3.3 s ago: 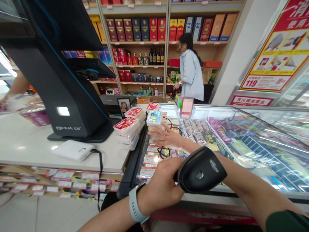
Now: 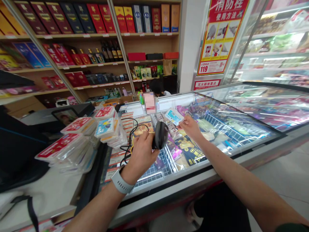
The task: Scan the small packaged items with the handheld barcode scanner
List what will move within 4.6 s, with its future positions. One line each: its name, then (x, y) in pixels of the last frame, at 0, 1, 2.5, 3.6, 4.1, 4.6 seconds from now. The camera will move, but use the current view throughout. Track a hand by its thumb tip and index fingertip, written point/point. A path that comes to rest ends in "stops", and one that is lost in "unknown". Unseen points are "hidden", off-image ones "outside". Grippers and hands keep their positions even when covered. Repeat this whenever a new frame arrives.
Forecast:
left hand: (155, 147)/(156, 140) (158, 146)/(158, 139) (157, 148)/(157, 142) (154, 144)/(156, 133) (155, 144)/(157, 135) (155, 144)/(156, 135)

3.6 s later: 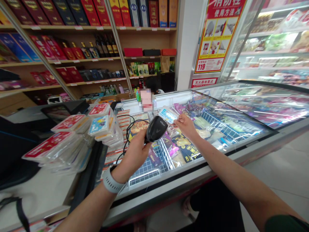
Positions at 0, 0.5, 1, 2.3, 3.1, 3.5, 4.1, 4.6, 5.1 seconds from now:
small blue-label clear pack: (168, 115) (168, 116) (168, 115) (177, 113) (185, 113) stops
small blue-label clear pack: (98, 125) (98, 125) (98, 125) (98, 125) (98, 125) (98, 125) (143, 117) (171, 112) (170, 111)
right hand: (173, 121)/(178, 121) (173, 121)/(177, 120) (173, 122)/(177, 121) (182, 117)/(184, 116) (155, 123)/(151, 115) (110, 138)/(100, 121) (140, 120)/(138, 117) (175, 117)/(177, 116) (173, 117)/(177, 116)

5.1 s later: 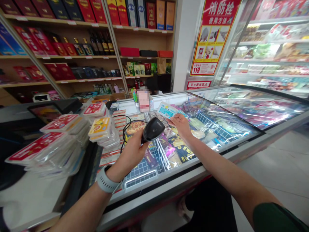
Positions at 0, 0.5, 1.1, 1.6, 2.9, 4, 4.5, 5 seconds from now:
small blue-label clear pack: (167, 111) (167, 112) (174, 107) (182, 114) stops
small yellow-label clear pack: (99, 126) (99, 126) (99, 126) (99, 126) (103, 127) (166, 120) (167, 116) (166, 116)
right hand: (171, 118)/(175, 117) (170, 118)/(174, 117) (178, 113)/(180, 112) (190, 115)/(187, 112) (112, 137)/(106, 126) (171, 126)/(173, 127) (171, 123)/(173, 123) (169, 123)/(173, 125)

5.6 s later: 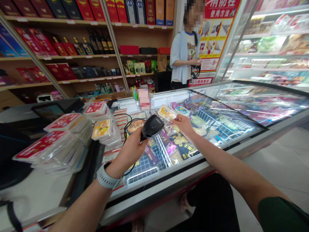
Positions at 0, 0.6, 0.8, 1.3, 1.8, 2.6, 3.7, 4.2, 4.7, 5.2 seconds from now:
black handheld barcode scanner: (153, 126) (152, 126) (152, 126) (151, 125) (150, 124) (149, 125) (150, 124) (153, 126) (154, 127) (145, 123)
small yellow-label clear pack: (167, 113) (168, 112) (168, 112) (168, 112) (163, 111) (172, 106) (182, 110) stops
small yellow-label clear pack: (101, 129) (101, 129) (101, 129) (101, 129) (101, 129) (101, 129) (101, 129) (109, 126) (147, 119) (159, 119)
left hand: (149, 138)/(150, 130) (148, 138)/(150, 128) (148, 138)/(150, 129) (148, 137)/(149, 129) (146, 136)/(147, 129) (146, 136)/(147, 130) (146, 137)/(148, 128) (147, 140)/(150, 131) (149, 139)/(151, 133) (143, 134)/(144, 127)
right hand: (170, 121)/(173, 121) (171, 120)/(175, 121) (171, 120)/(176, 121) (171, 119)/(175, 120) (166, 117)/(169, 118) (176, 111)/(177, 111) (142, 127)/(135, 117) (117, 134)/(111, 127) (156, 119)/(154, 118) (161, 122)/(164, 124)

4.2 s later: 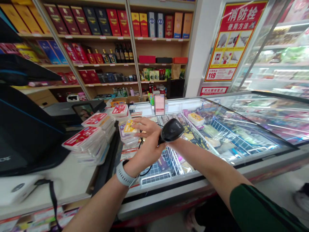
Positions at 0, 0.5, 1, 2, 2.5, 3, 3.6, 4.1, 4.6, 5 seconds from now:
black handheld barcode scanner: (171, 131) (171, 132) (163, 127) (164, 128) (164, 129) (164, 129) (165, 129) (164, 128) (166, 129) (169, 130)
small yellow-label clear pack: (130, 127) (163, 123) (174, 125) (178, 114) (178, 114) (178, 114) (196, 116) stops
left hand: (164, 143)/(168, 135) (166, 143)/(168, 137) (160, 137)/(160, 131) (161, 139)/(161, 133) (161, 139)/(161, 132) (161, 139)/(161, 132) (161, 139)/(162, 132) (161, 139)/(161, 133) (162, 140)/(163, 131) (163, 142)/(165, 132)
right hand: (135, 135)/(131, 128) (170, 124)/(169, 123) (175, 128)/(178, 130) (182, 118)/(184, 121) (182, 118)/(184, 120) (183, 119)/(184, 120) (202, 115)/(201, 112) (204, 118)/(201, 116) (165, 131)/(160, 120) (135, 141)/(127, 130)

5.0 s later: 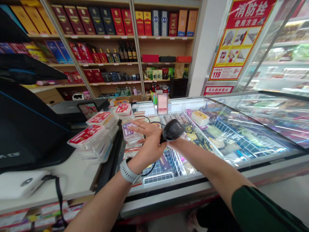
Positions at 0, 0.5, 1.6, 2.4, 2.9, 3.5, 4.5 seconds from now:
black handheld barcode scanner: (172, 130) (174, 132) (165, 127) (167, 128) (168, 129) (171, 130) (170, 131)
small purple-label clear pack: (129, 129) hidden (178, 122) (180, 115) (180, 115) (180, 114) (184, 111)
left hand: (166, 142)/(168, 131) (168, 143)/(170, 135) (162, 137)/(162, 132) (163, 139)/(163, 133) stops

